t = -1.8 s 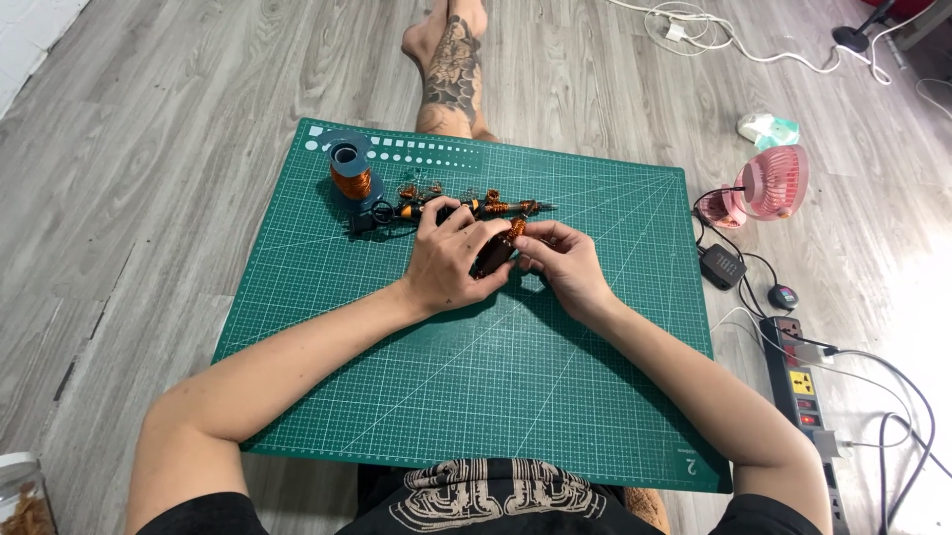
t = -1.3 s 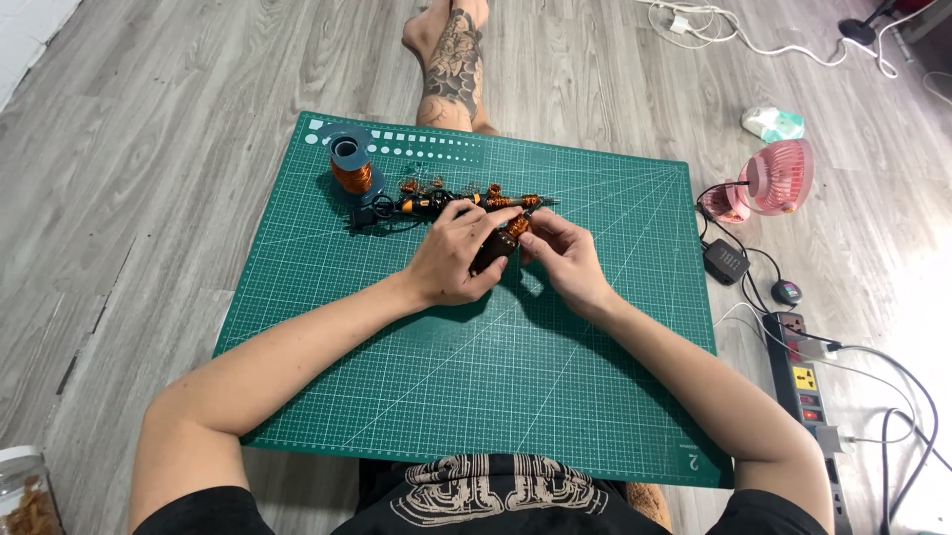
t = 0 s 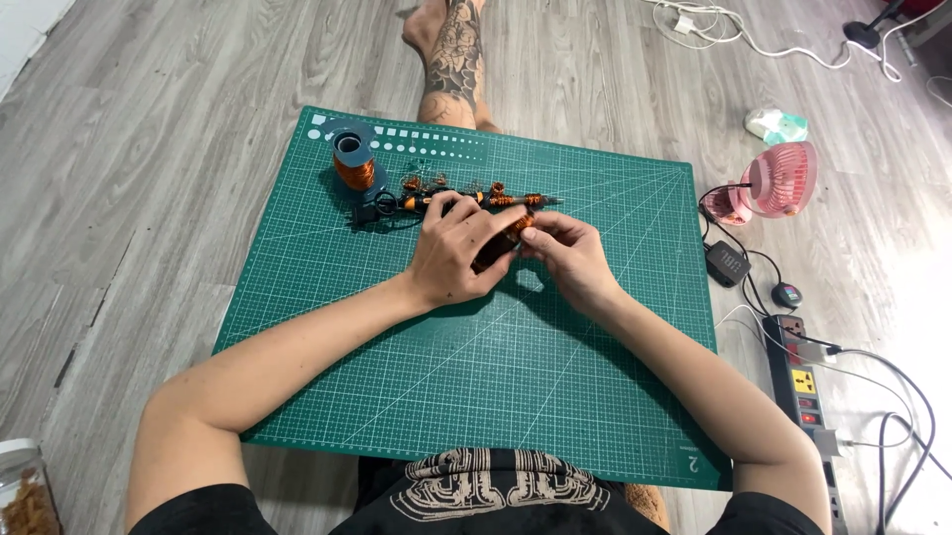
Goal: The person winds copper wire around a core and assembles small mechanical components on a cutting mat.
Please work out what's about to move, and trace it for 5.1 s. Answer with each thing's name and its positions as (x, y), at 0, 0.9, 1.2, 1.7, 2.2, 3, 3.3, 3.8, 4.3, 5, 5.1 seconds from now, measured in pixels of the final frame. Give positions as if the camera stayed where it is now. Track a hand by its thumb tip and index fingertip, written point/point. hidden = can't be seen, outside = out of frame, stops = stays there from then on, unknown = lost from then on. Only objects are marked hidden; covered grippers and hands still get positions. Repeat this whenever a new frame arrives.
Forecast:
copper-wound motor armature: (500, 244) (495, 234) (499, 235) (496, 221) (485, 210) (466, 203) (464, 205) (469, 215) (458, 194) (453, 196) (459, 204)
left hand: (513, 249)/(529, 206) (499, 237)/(522, 203) (500, 245)/(523, 202) (516, 229)/(509, 194) (510, 217)/(472, 197) (489, 186)/(446, 196) (478, 182)/(434, 202) (495, 224)/(445, 197) (480, 181)/(427, 185) (478, 185)/(426, 185) (480, 192)/(429, 191)
right hand: (524, 230)/(519, 218) (525, 227)/(524, 223) (522, 232)/(524, 221) (523, 239)/(518, 234) (496, 263)/(497, 249) (503, 236)/(508, 229) (523, 219)/(528, 220) (547, 220)/(558, 222) (508, 244)/(516, 242) (513, 260)/(521, 266) (524, 242)/(533, 253)

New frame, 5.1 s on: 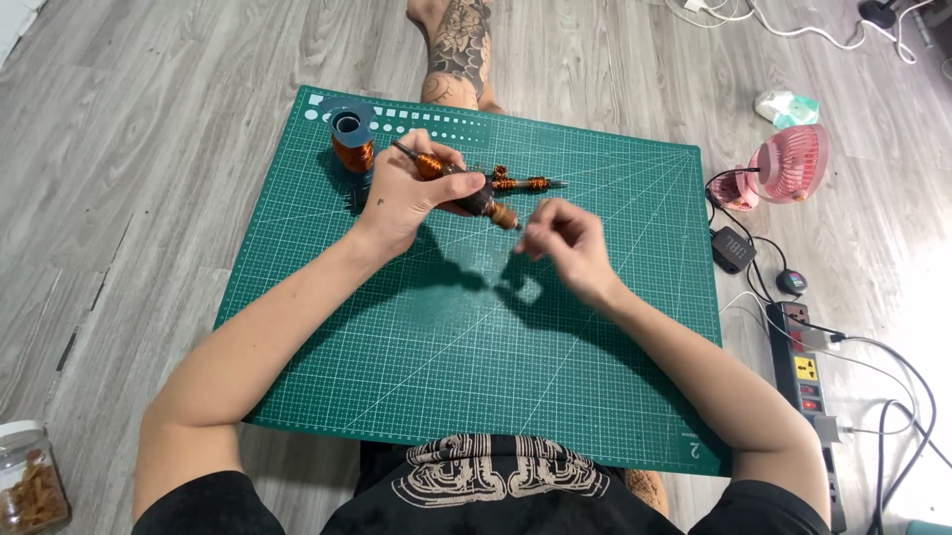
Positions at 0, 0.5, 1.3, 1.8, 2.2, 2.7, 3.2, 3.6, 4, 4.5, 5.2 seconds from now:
copper-wound motor armature: (461, 189) (449, 170) (437, 160) (448, 182) (446, 175) (435, 166) (473, 206) (484, 195) (496, 210) (497, 215) (502, 221)
left hand: (483, 176)/(431, 175) (472, 156)/(421, 153) (458, 144)/(407, 145) (474, 178)/(416, 160) (469, 175)/(427, 157) (446, 160)/(411, 142) (489, 216)/(466, 190) (495, 196)/(491, 179) (517, 219)/(511, 190) (517, 223)/(515, 196) (525, 226)/(530, 201)
right hand: (527, 228)/(537, 239) (542, 235)/(551, 235) (515, 244)/(529, 255) (555, 205)/(592, 217) (603, 184)/(636, 219) (566, 205)/(598, 214) (636, 160)/(663, 182) (619, 169)/(638, 168) (535, 230)/(539, 184) (540, 215)/(527, 219) (551, 228)/(525, 225)

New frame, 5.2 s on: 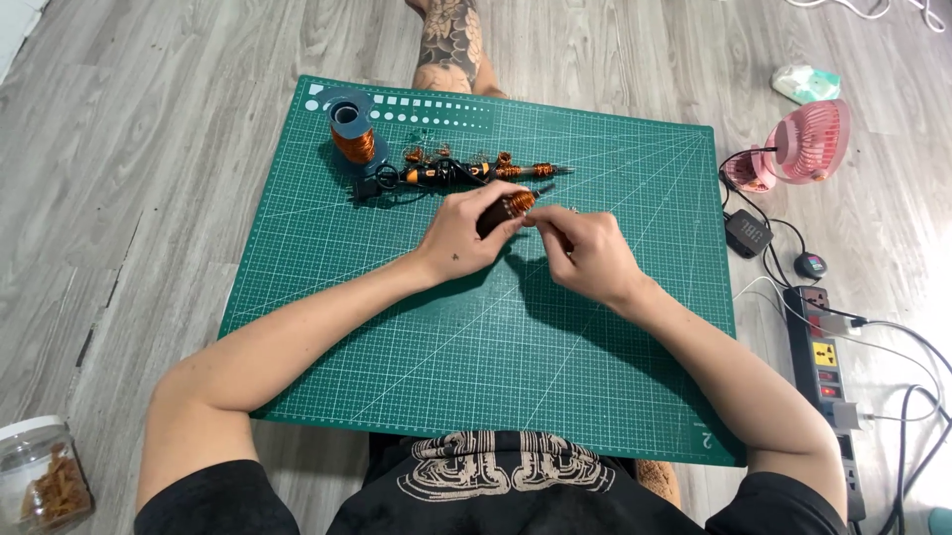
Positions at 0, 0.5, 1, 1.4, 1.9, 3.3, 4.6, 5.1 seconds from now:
copper-wound motor armature: (500, 213) (513, 233) (518, 241) (503, 220) (496, 207) (500, 221) (504, 239) (507, 246)
left hand: (523, 217)/(528, 191) (523, 237)/(535, 209) (528, 245)/(540, 225) (519, 225)/(525, 200) (519, 211)/(520, 184) (522, 222)/(526, 203) (524, 243)/(521, 222) (525, 253)/(523, 231)
right hand: (550, 218)/(524, 216) (569, 203)/(548, 204) (572, 190)/(553, 193) (559, 214)/(542, 212) (555, 221)/(528, 225) (547, 209)/(525, 208) (538, 212)/(528, 217) (537, 212)/(535, 205)

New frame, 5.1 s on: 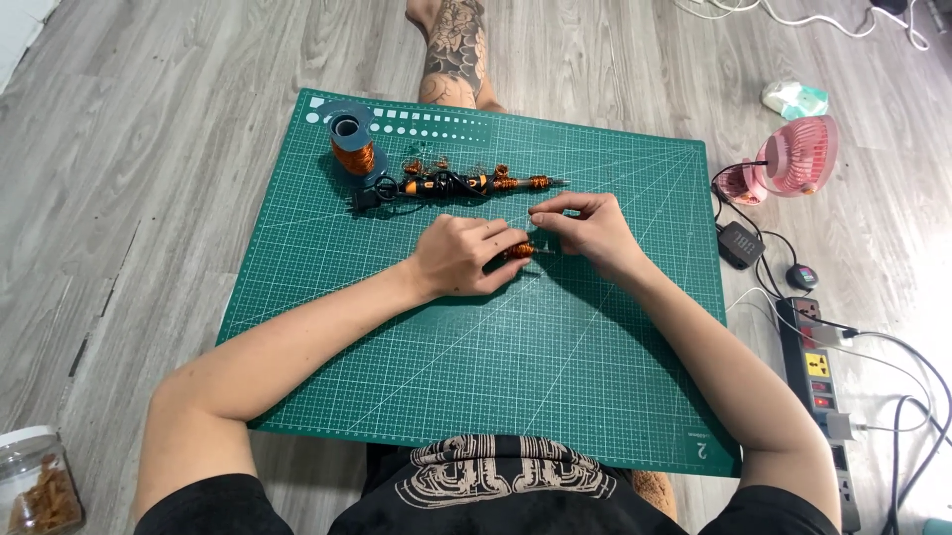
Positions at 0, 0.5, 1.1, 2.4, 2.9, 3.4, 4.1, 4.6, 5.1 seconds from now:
copper-wound motor armature: (506, 254) (497, 250) (498, 252) (502, 240) (503, 247) (493, 218) (489, 205) (482, 215) (472, 209)
left hand: (524, 261)/(522, 240) (518, 251)/(512, 235) (521, 256)/(517, 239) (519, 245)/(515, 226) (527, 250)/(528, 227) (515, 219)/(511, 203) (520, 203)/(530, 192) (500, 216)/(509, 197) (487, 210)/(492, 180)

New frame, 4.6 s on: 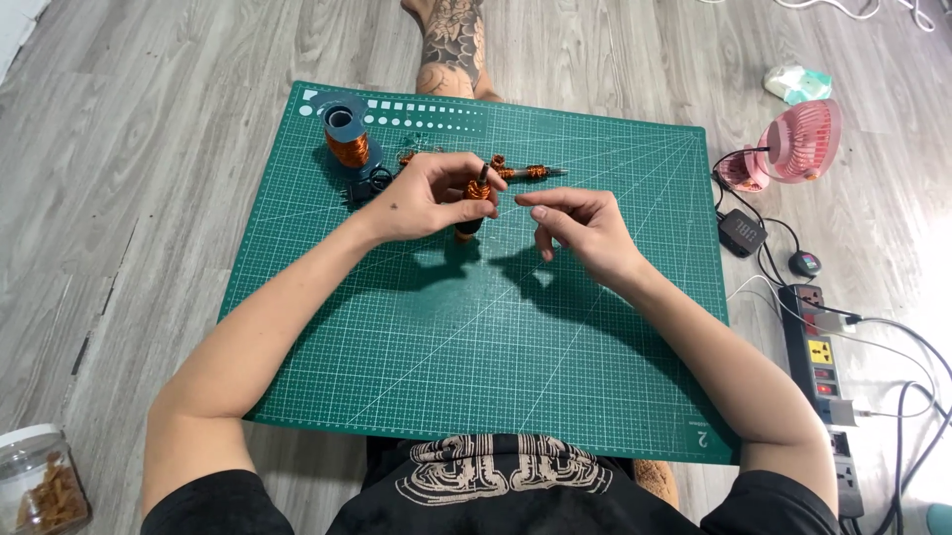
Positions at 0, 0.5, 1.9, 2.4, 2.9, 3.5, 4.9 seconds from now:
copper-wound motor armature: (474, 207) (465, 201) (449, 164) (445, 160) (431, 151) (439, 159) (469, 203)
left hand: (493, 207)/(502, 188) (479, 201)/(484, 170) (458, 131)/(449, 117) (433, 113)/(436, 113) (441, 125)/(426, 111) (429, 116)/(427, 110) (483, 192)/(482, 164)
right hand: (537, 213)/(520, 197) (535, 216)/(527, 219) (580, 177)/(584, 197) (521, 238)/(527, 240) (544, 212)/(549, 219) (524, 232)/(528, 229) (500, 254)/(500, 253)

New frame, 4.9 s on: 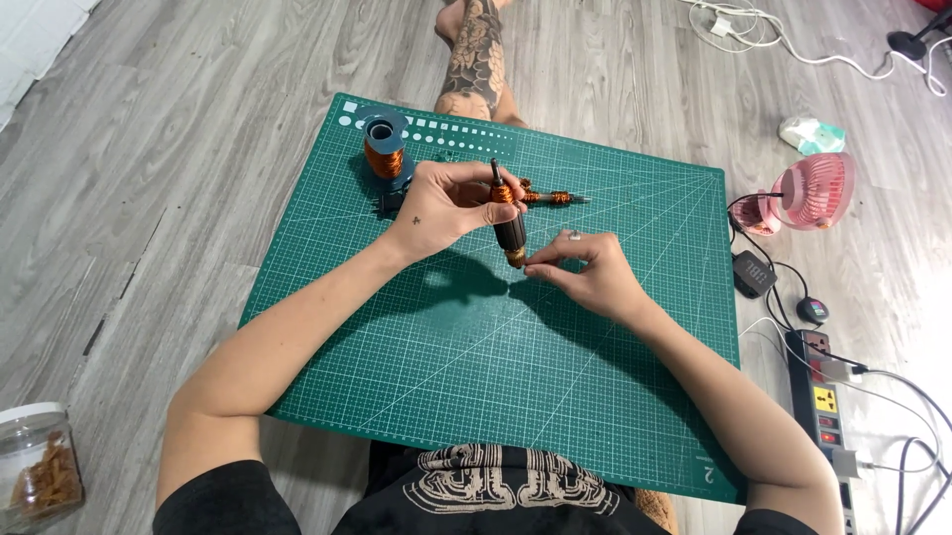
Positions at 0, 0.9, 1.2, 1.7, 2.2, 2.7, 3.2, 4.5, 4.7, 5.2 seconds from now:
copper-wound motor armature: (507, 220) (497, 198) (492, 216) (480, 179) (487, 208) (484, 200) (508, 200) (521, 221) (515, 209) (516, 211)
left hand: (522, 210)/(523, 183) (498, 161)/(494, 151) (508, 187)/(505, 170) (489, 155)/(477, 139) (509, 191)/(500, 171) (510, 188)/(489, 167) (521, 209)/(517, 173) (540, 229)/(516, 194) (530, 207)/(504, 185) (526, 205)/(505, 187)
right hand: (528, 271)/(529, 270) (528, 291)/(535, 297) (550, 258)/(557, 263) (552, 283)/(554, 290) (594, 221)/(593, 226) (574, 237)/(576, 236) (590, 224)/(604, 197) (524, 294)/(513, 289) (545, 271)/(529, 271) (601, 237)/(595, 235)

